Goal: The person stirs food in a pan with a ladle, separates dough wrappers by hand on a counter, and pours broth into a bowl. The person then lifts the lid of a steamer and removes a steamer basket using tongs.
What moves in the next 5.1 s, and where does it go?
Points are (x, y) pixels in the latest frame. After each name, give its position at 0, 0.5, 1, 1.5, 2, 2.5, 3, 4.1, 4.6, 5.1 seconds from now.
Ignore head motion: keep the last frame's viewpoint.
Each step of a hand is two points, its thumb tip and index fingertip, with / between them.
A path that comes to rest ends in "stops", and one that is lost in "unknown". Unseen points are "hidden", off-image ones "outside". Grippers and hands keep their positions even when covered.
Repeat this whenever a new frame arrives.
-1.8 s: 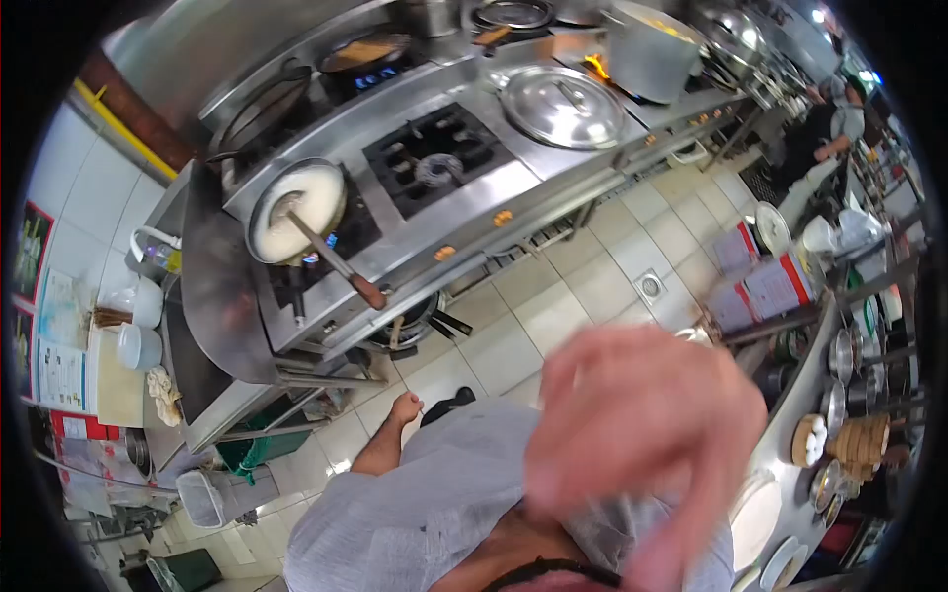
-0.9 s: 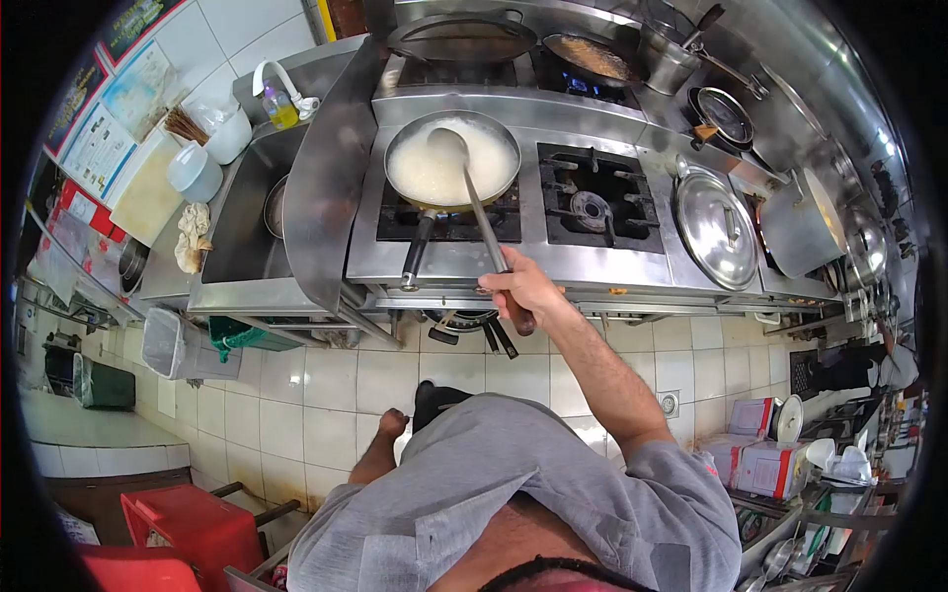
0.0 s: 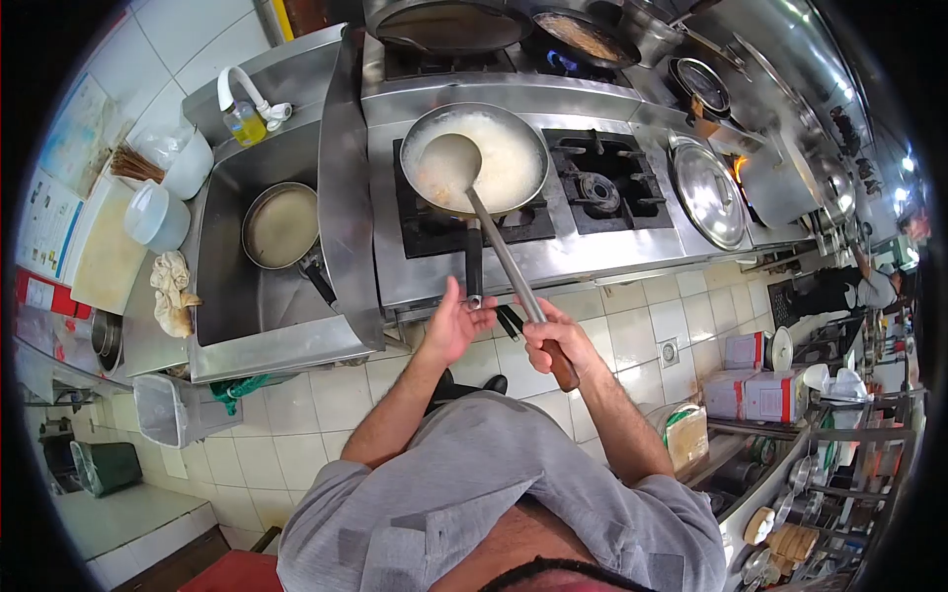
steel ladle with wooden handle: (501, 252) (546, 209) (498, 231) (503, 246) (519, 241) (522, 266) (514, 274) (697, 472) outside outside
left hand: (456, 282)/(481, 297) (491, 283)/(486, 298) (464, 294)/(490, 311) (399, 396)/(393, 413) (418, 369)/(414, 374) (406, 384)/(402, 396) (404, 377)/(397, 382) (455, 382)/(446, 382) (506, 456)/(499, 450) (480, 430)/(469, 420)
right hand: (531, 329)/(517, 301) (564, 288)/(570, 246) (525, 278)/(523, 270) (537, 306)/(521, 285) (550, 313)/(541, 283) (561, 351)/(552, 309) (548, 371)/(546, 320) (670, 541)/(683, 499) outside outside

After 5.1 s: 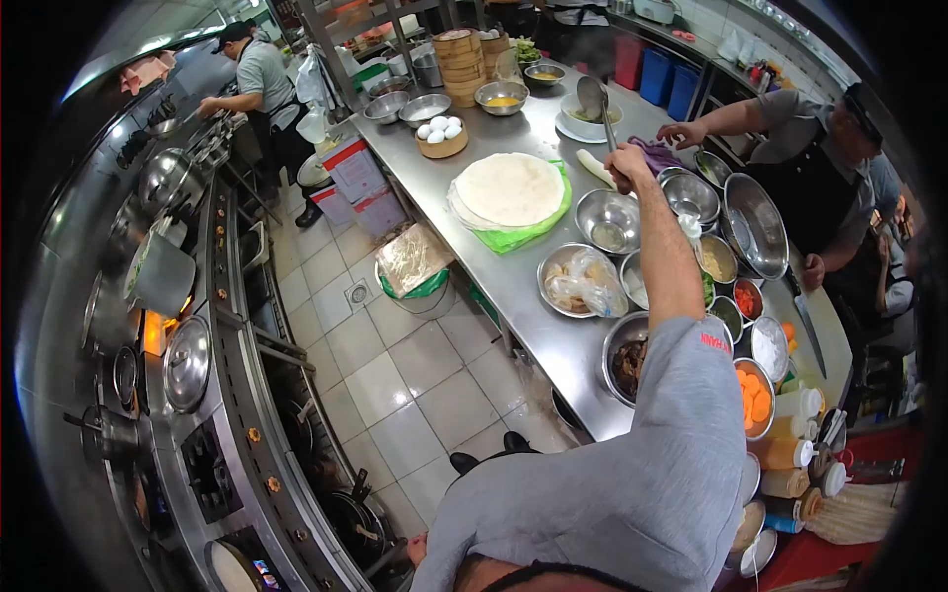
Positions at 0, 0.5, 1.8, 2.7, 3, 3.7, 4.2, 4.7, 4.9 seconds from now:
steel ladle with wooden handle: (609, 133) (505, 124) outside (242, 581) (224, 558) outside outside (249, 585) (232, 571)
left hand: (423, 529)/(421, 537) (436, 534)/(429, 533) (425, 580)/(435, 583) (403, 586)/(412, 589) (402, 586)/(410, 588) (408, 586)/(416, 588) (401, 584)/(409, 584) (327, 583)/(330, 579) (335, 580)/(338, 578)
right hand: (607, 163)/(609, 157) (528, 148)/(527, 135) outside/(252, 589) (264, 571)/(250, 566) (246, 542)/(228, 543) (249, 591)/(249, 581) outside/(261, 584) (270, 570)/(253, 568) (254, 555)/(237, 555)

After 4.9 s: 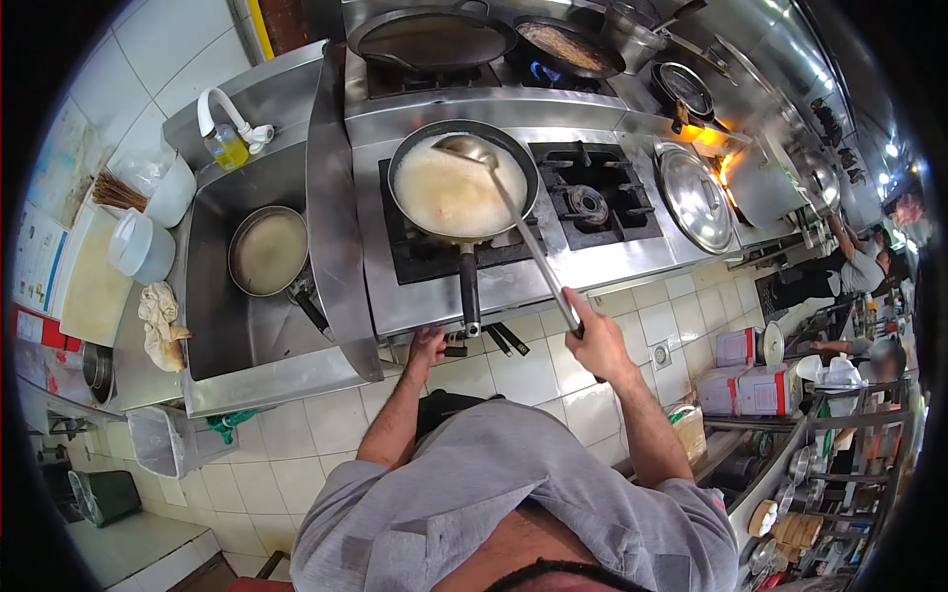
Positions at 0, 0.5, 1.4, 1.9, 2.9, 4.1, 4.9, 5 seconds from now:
steel ladle with wooden handle: (533, 247) (505, 246) (494, 288) (502, 285) (497, 277) (514, 241) (522, 263) (522, 263)
left hand: (439, 333)/(437, 331) (403, 414)/(392, 412) (406, 404)/(395, 401) (410, 397)/(399, 395) (399, 397)/(389, 392) (396, 397)/(390, 397) (526, 439)/(523, 424) (543, 454)/(540, 439)
right hand: (574, 338)/(570, 291) (523, 301)/(518, 272) (525, 373)/(522, 323) (534, 381)/(532, 328) (524, 344)/(520, 310) (535, 324)/(532, 284) outside outside

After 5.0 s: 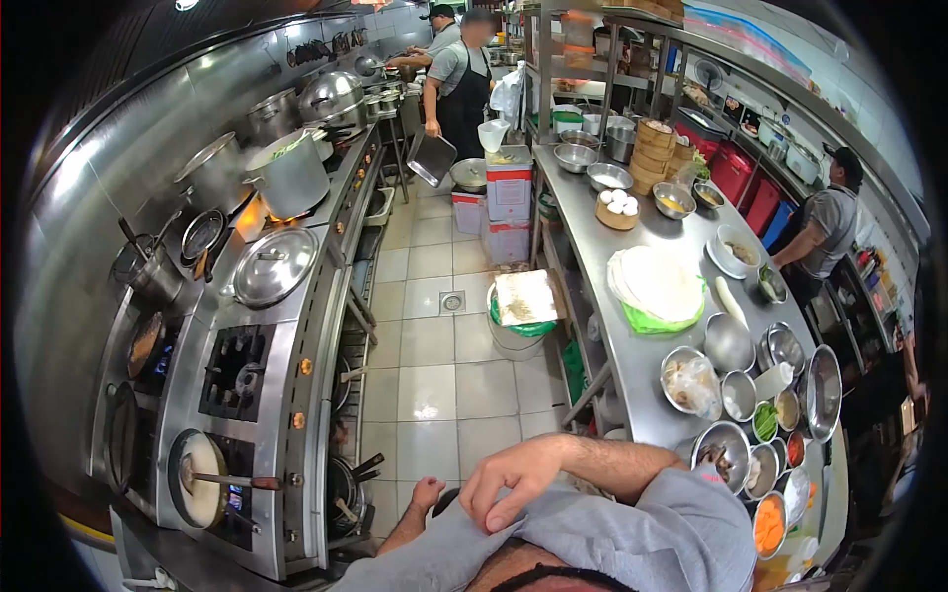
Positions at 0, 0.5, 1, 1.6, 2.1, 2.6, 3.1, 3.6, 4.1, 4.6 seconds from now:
left hand: (443, 484)/(433, 480) (455, 449)/(444, 446) (444, 365)/(447, 353) (461, 381)/(452, 388) (484, 328)/(477, 328) (529, 328)/(525, 323) (634, 287)/(645, 272) (652, 291)/(654, 288) (659, 294)/(662, 288) (665, 297)/(664, 296)
right hand: (494, 533)/(487, 534) (538, 439)/(520, 440) (544, 300)/(531, 292) (539, 275)/(536, 271) (598, 281)/(603, 270) (637, 299)/(645, 292) (662, 314)/(676, 309) (670, 313)/(681, 322) (677, 306)/(687, 311) (676, 306)/(685, 310)

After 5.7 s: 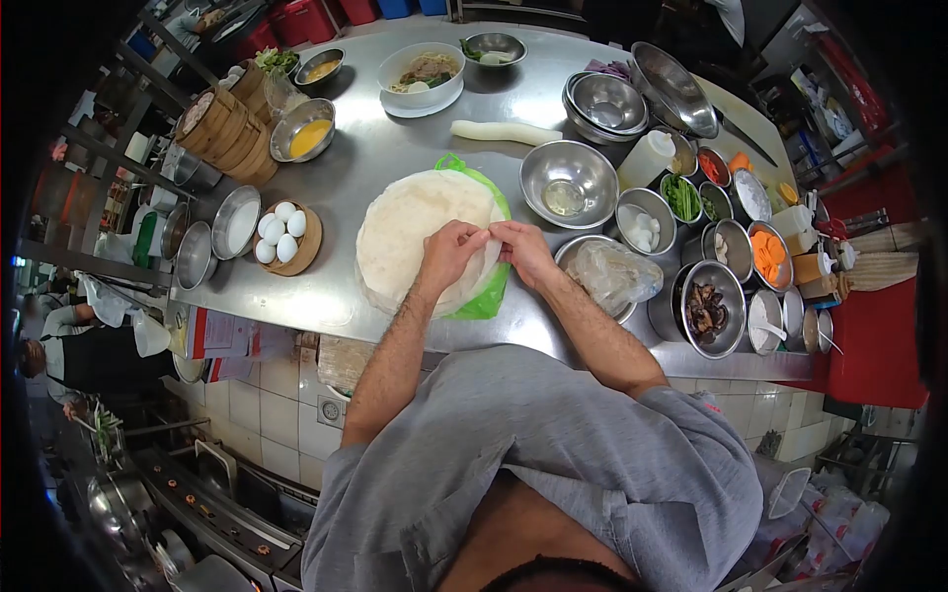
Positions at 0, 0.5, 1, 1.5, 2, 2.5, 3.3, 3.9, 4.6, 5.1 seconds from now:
left hand: (484, 236)/(478, 235) (477, 238)/(471, 239) (471, 216)/(461, 215) (449, 220)/(445, 224) (439, 201)/(438, 212) (452, 194)/(441, 202) (435, 203)/(431, 212) (440, 202)/(431, 215) (434, 200)/(428, 205) (445, 196)/(430, 199)
right hand: (494, 226)/(486, 231) (490, 233)/(489, 233) (480, 215)/(483, 211) (472, 205)/(478, 201) (476, 201)/(484, 195) (457, 207)/(456, 191) (463, 204)/(462, 196) (453, 197)/(451, 184) (441, 191)/(432, 180) (442, 188)/(432, 179)

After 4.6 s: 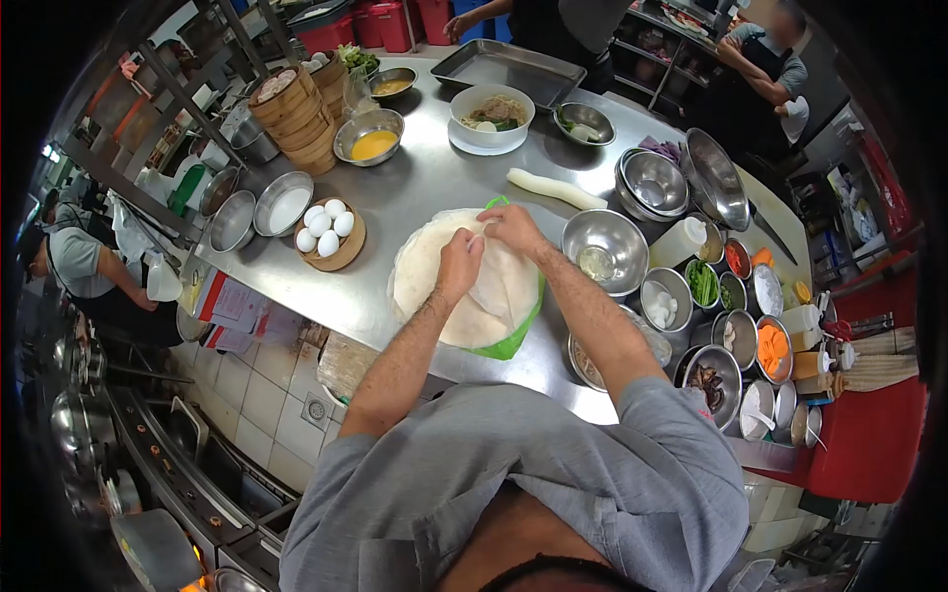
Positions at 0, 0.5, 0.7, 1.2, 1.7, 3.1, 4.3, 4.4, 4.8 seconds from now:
thin round dough wrapper: (467, 275) (463, 276) (463, 277) (464, 276) (461, 277) (459, 280) (456, 285) (453, 285) (436, 290)
left hand: (482, 238)/(474, 242) (492, 237)/(477, 236) (484, 238)/(473, 240) (481, 232)/(471, 235) (474, 231)/(464, 235) (442, 232)/(433, 233) (423, 240)/(407, 241) (411, 244)/(400, 248) (386, 276)/(385, 281)
right hand: (490, 231)/(483, 219) (492, 229)/(483, 218) (489, 229)/(479, 216) (485, 225)/(486, 215) (482, 225)/(483, 216) (471, 227)/(478, 214) (446, 239)/(439, 228) stops

